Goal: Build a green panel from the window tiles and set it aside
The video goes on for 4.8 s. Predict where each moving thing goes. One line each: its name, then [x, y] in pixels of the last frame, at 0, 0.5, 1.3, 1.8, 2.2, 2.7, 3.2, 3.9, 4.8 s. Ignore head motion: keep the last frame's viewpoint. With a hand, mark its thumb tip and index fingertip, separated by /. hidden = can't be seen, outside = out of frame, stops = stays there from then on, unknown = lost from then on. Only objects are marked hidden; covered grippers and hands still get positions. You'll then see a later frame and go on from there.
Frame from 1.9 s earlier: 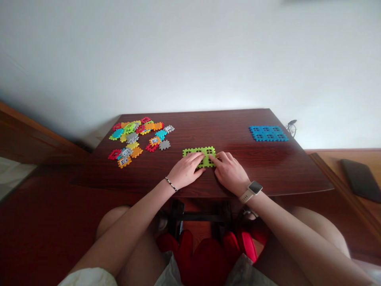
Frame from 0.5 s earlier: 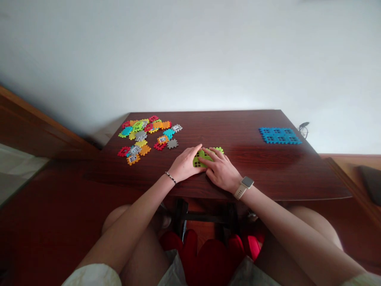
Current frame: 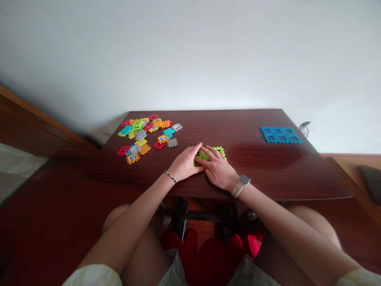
green window-tile panel: [210, 156] [210, 159] [209, 159] [209, 159] [209, 159] [210, 160] [211, 154] [217, 142] [223, 138]
left hand: [203, 167]/[204, 144] [204, 173]/[203, 149] [204, 170]/[205, 153] [205, 168]/[206, 162] [206, 170]/[208, 174] [197, 173]/[198, 147] [198, 166]/[200, 141] [198, 151]/[196, 139] [209, 151]/[205, 147]
right hand: [208, 169]/[194, 159] [217, 168]/[211, 149] [215, 168]/[209, 152] [214, 167]/[210, 159] [215, 169]/[211, 172] [223, 171]/[221, 146] [226, 159]/[226, 136] [231, 150]/[233, 146] [230, 150]/[231, 148]

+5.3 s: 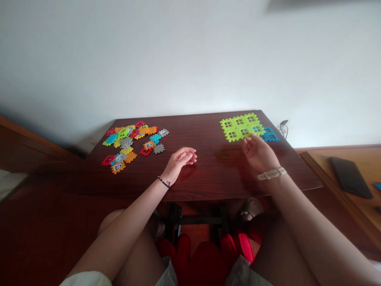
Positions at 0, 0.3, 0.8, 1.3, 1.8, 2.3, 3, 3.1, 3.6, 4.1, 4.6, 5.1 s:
green window-tile panel: [242, 127] [262, 129] [265, 134] [262, 134] stops
right hand: [249, 133]/[255, 136] [268, 134]/[274, 135] [272, 136]/[276, 137] [276, 138]/[274, 137] [278, 139]/[276, 138] [257, 142]/[260, 133] [250, 142]/[256, 133] [250, 141]/[256, 134] [254, 144]/[263, 136] [257, 147]/[259, 146] stops

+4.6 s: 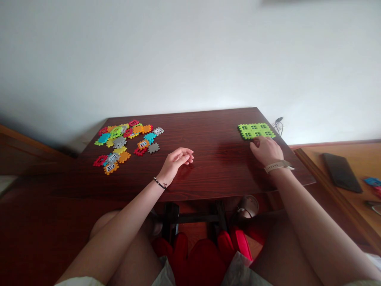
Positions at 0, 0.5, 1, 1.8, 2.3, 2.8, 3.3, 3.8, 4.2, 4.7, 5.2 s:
right hand: [251, 143]/[253, 141] [251, 143]/[253, 142] [252, 142]/[253, 142] [255, 143]/[256, 144] [262, 145]/[264, 144] [260, 143]/[262, 142] [261, 143]/[264, 141] [261, 143]/[265, 139] [263, 143]/[264, 140] [228, 148]/[227, 148] [199, 162]/[196, 156]

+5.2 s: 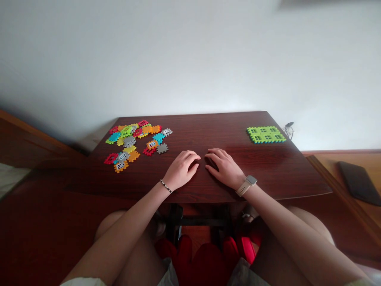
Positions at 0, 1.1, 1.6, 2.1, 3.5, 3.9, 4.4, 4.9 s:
plain grey square tile: [163, 149] [163, 149] [163, 149] [172, 153] [197, 160] [204, 160] [203, 163] [204, 163]
left hand: [197, 163]/[202, 161] [192, 164]/[195, 156] [167, 153]/[166, 146] [172, 158]/[177, 151] [197, 168]/[199, 151] [196, 166]/[201, 153] [199, 169]/[203, 153] [200, 170]/[205, 153]
right hand: [207, 165]/[204, 158] [207, 166]/[203, 157] [207, 166]/[204, 157] [207, 166]/[204, 157] [203, 166]/[202, 153] [211, 154]/[209, 150] [209, 157]/[208, 153] [209, 157]/[209, 154]

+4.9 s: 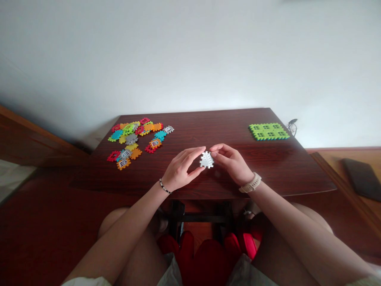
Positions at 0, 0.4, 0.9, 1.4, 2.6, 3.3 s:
left hand: [203, 167]/[207, 149] [205, 168]/[208, 150] [205, 167]/[208, 150] [204, 168]/[207, 150] [207, 171]/[199, 149] [211, 177]/[203, 155]
right hand: [212, 154]/[211, 151] [213, 155]/[211, 151] [214, 156]/[212, 151] [214, 156]/[211, 151] [216, 160]/[214, 163] [214, 164]/[213, 167]

